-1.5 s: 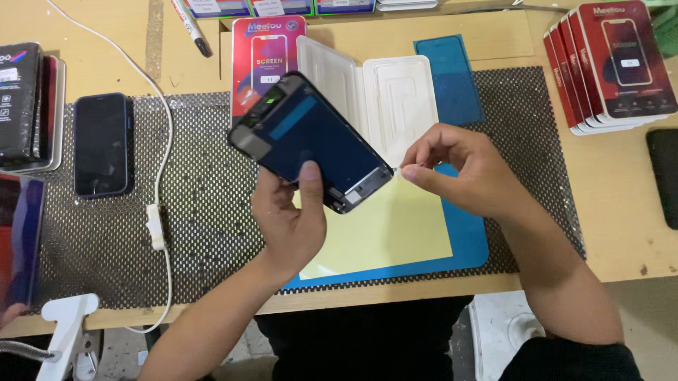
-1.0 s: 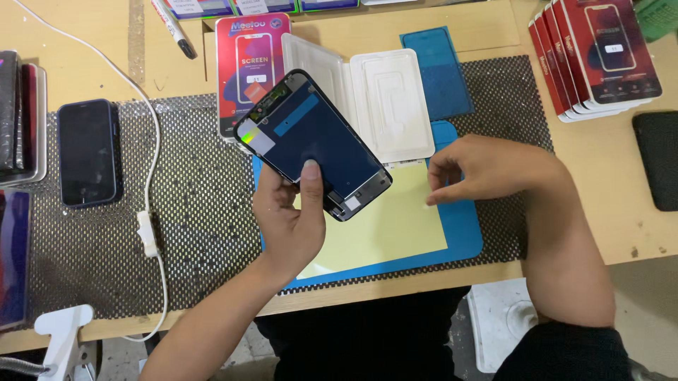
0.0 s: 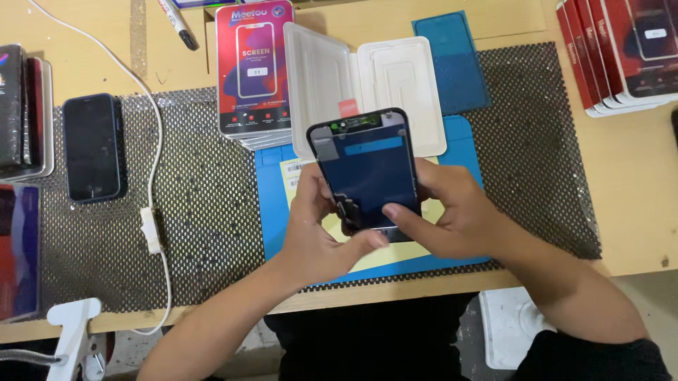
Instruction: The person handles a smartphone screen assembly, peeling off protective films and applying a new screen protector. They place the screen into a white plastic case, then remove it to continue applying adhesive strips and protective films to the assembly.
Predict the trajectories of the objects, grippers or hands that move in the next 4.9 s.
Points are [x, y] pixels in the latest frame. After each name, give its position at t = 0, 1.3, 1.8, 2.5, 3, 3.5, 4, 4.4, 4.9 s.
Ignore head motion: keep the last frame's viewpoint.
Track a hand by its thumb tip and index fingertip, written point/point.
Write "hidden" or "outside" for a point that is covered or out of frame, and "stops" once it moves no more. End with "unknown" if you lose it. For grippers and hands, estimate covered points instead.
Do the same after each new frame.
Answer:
smartphone screen assembly: [366, 175] [416, 150] [423, 151] [422, 155] [423, 158] [419, 159] [422, 160] [409, 167] [400, 170]
left hand: [383, 237]/[347, 187] [363, 207]/[375, 217] [360, 209]/[369, 211] [354, 210]/[364, 207] [352, 210]/[362, 211] [348, 208]/[361, 210] [350, 211]/[361, 212] [368, 223]/[377, 193] [371, 215]/[375, 211]
right hand: [395, 210]/[378, 178] [388, 210]/[431, 140] [396, 205]/[439, 138] [393, 200]/[436, 140] [393, 201]/[436, 141] [391, 203]/[432, 144] [392, 205]/[436, 146] [388, 214]/[428, 151] [391, 210]/[418, 169]

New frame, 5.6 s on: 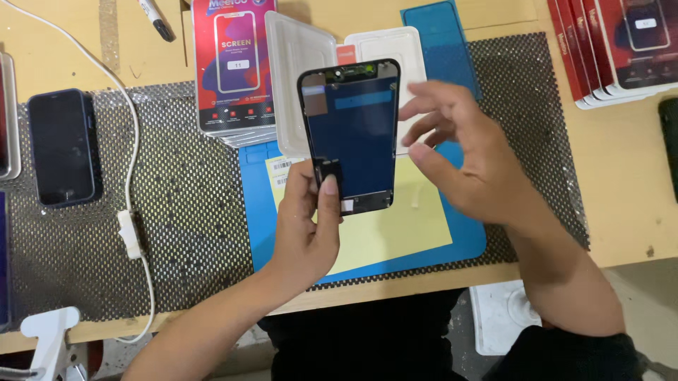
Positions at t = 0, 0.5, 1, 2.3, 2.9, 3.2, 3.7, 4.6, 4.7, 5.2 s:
smartphone screen assembly: [351, 138] [380, 156] [379, 158] [386, 153] [383, 157] [380, 160] [383, 162] [378, 160] [375, 157] [373, 157]
small white adhesive strip: [416, 198] [419, 197] [424, 169] [369, 184] [362, 190] [360, 189] [364, 192] [361, 190] stops
left hand: [330, 184]/[338, 179] [348, 191]/[358, 184] [351, 193]/[360, 186] [366, 201]/[370, 185] [350, 201]/[360, 186] [353, 194]/[356, 185] [354, 195]/[355, 188] [349, 197]/[350, 189] [351, 196]/[350, 192] [347, 191]/[350, 189]
right hand: [413, 146]/[412, 89] [427, 191]/[428, 187] [434, 164]/[437, 163] [376, 190]/[386, 189] [383, 195]/[379, 191] [378, 196]/[374, 192] [377, 197]/[378, 196] [375, 187]/[375, 189] stops

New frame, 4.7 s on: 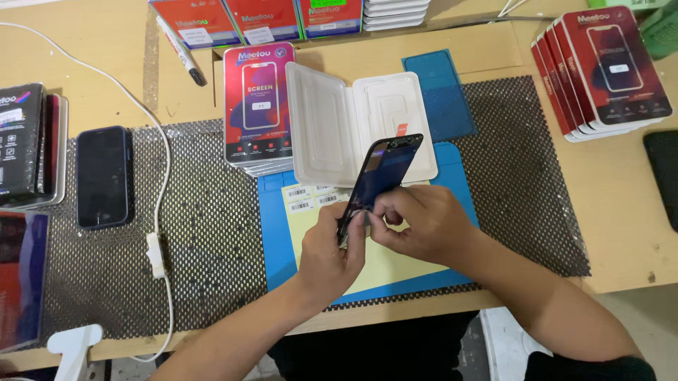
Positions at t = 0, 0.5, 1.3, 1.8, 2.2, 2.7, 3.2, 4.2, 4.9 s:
smartphone screen assembly: [379, 184] [377, 184] [377, 186] [359, 173] [376, 184] [374, 185] [373, 227] [405, 187] [402, 173]
small white adhesive strip: [364, 211] [364, 211] [360, 211] [346, 196] [361, 207] [356, 205] [357, 234] hidden hidden
left hand: [358, 219]/[357, 216] [355, 215]/[357, 213] [352, 215]/[353, 214] [335, 198]/[345, 203] [349, 207]/[356, 214] [340, 206]/[355, 210] [355, 214]/[362, 223] [387, 246]/[387, 200] [387, 235]/[381, 194]
right hand: [379, 209]/[378, 213] [378, 213]/[380, 213] [375, 209]/[374, 211] [392, 192]/[424, 147] [370, 218]/[386, 161] [378, 207]/[379, 165] [418, 183]/[407, 118] [446, 128]/[440, 108] [454, 125]/[458, 122]

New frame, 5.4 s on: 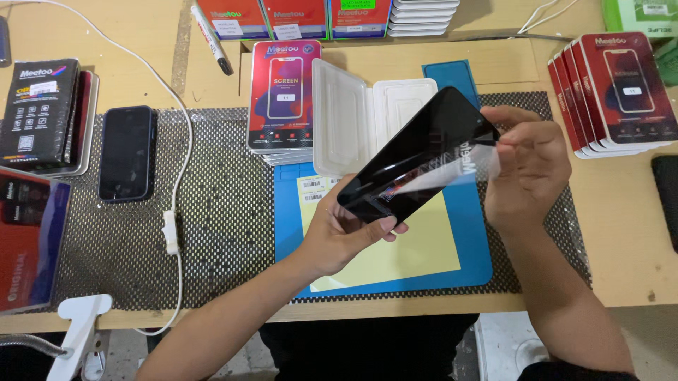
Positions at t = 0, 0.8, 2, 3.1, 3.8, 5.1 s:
smartphone screen assembly: [417, 159] [408, 154] [400, 144] [386, 144] [418, 186] [413, 159]
clear printed protective film with orange tab: [426, 178] [421, 187] [415, 190] [395, 160] [420, 187] [419, 169]
left hand: [390, 225]/[386, 180] [374, 213]/[370, 186] [368, 203]/[362, 177] [373, 196]/[375, 177] [366, 183]/[396, 189] [382, 211]/[390, 193]
right hand: [502, 145]/[506, 139] [503, 167]/[504, 167] [487, 204]/[487, 205] [478, 130]/[476, 135] [477, 135]/[476, 145] [497, 127]/[493, 133]

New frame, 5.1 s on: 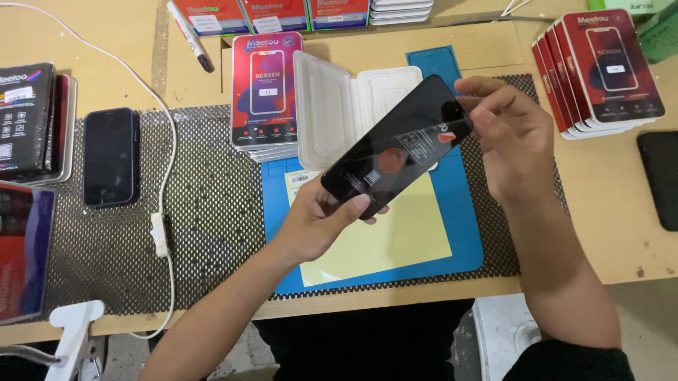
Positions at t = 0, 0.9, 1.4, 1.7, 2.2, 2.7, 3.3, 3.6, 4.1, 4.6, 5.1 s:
smartphone screen assembly: [396, 147] [381, 131] [392, 147] [394, 148] [364, 126] [365, 123] [377, 133] [384, 132] [399, 162] [388, 176] [393, 184]
clear printed protective film with orange tab: [403, 157] [412, 167] [408, 161] [401, 155] [367, 128] [367, 125] [379, 134] [385, 133] [399, 163] [388, 176] [393, 184]
left hand: [367, 201]/[376, 182] [366, 199]/[368, 174] [380, 204]/[377, 175] [378, 206]/[376, 184] [338, 171]/[354, 170] [329, 166]/[360, 166] [339, 173]/[364, 173] [339, 176]/[364, 179] [375, 203]/[371, 176] [377, 198]/[376, 196] [363, 199]/[374, 207]
right hand: [477, 111]/[474, 117] [501, 123]/[492, 127] [487, 107]/[481, 112] [479, 94]/[472, 96] [406, 178]/[390, 153] [383, 189]/[363, 159] [437, 139]/[426, 76] [458, 122]/[434, 83] [418, 148]/[420, 141] [400, 158]/[409, 156] [408, 163]/[416, 159]

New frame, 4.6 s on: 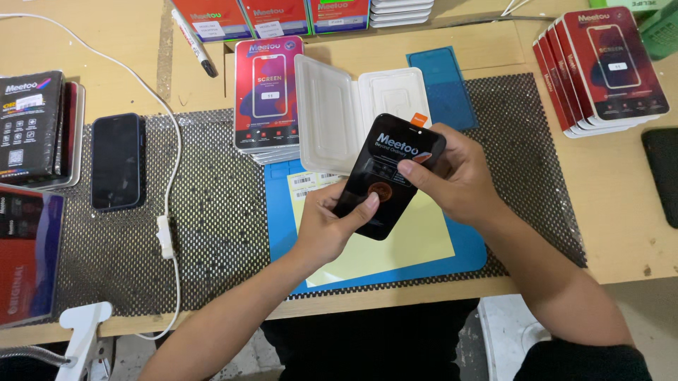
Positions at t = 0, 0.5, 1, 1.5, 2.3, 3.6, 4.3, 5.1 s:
smartphone screen assembly: [389, 177] [394, 184] [400, 186] [385, 214] [389, 167] [377, 177] [379, 183] [379, 186]
clear printed protective film with orange tab: [389, 177] [394, 184] [400, 186] [385, 214] [389, 167] hidden hidden hidden
left hand: [378, 199]/[377, 196] [364, 199]/[376, 207] [342, 183]/[388, 199] [366, 192]/[378, 208] [398, 235]/[363, 158] [376, 209]/[375, 178] [379, 216]/[376, 180] [381, 218]/[378, 182]
right hand: [400, 159]/[409, 156] [408, 164]/[416, 160] [408, 167]/[417, 165] [388, 194]/[390, 189] [396, 157]/[402, 144] [409, 149]/[419, 125] [408, 151]/[416, 137] [408, 150]/[414, 138]

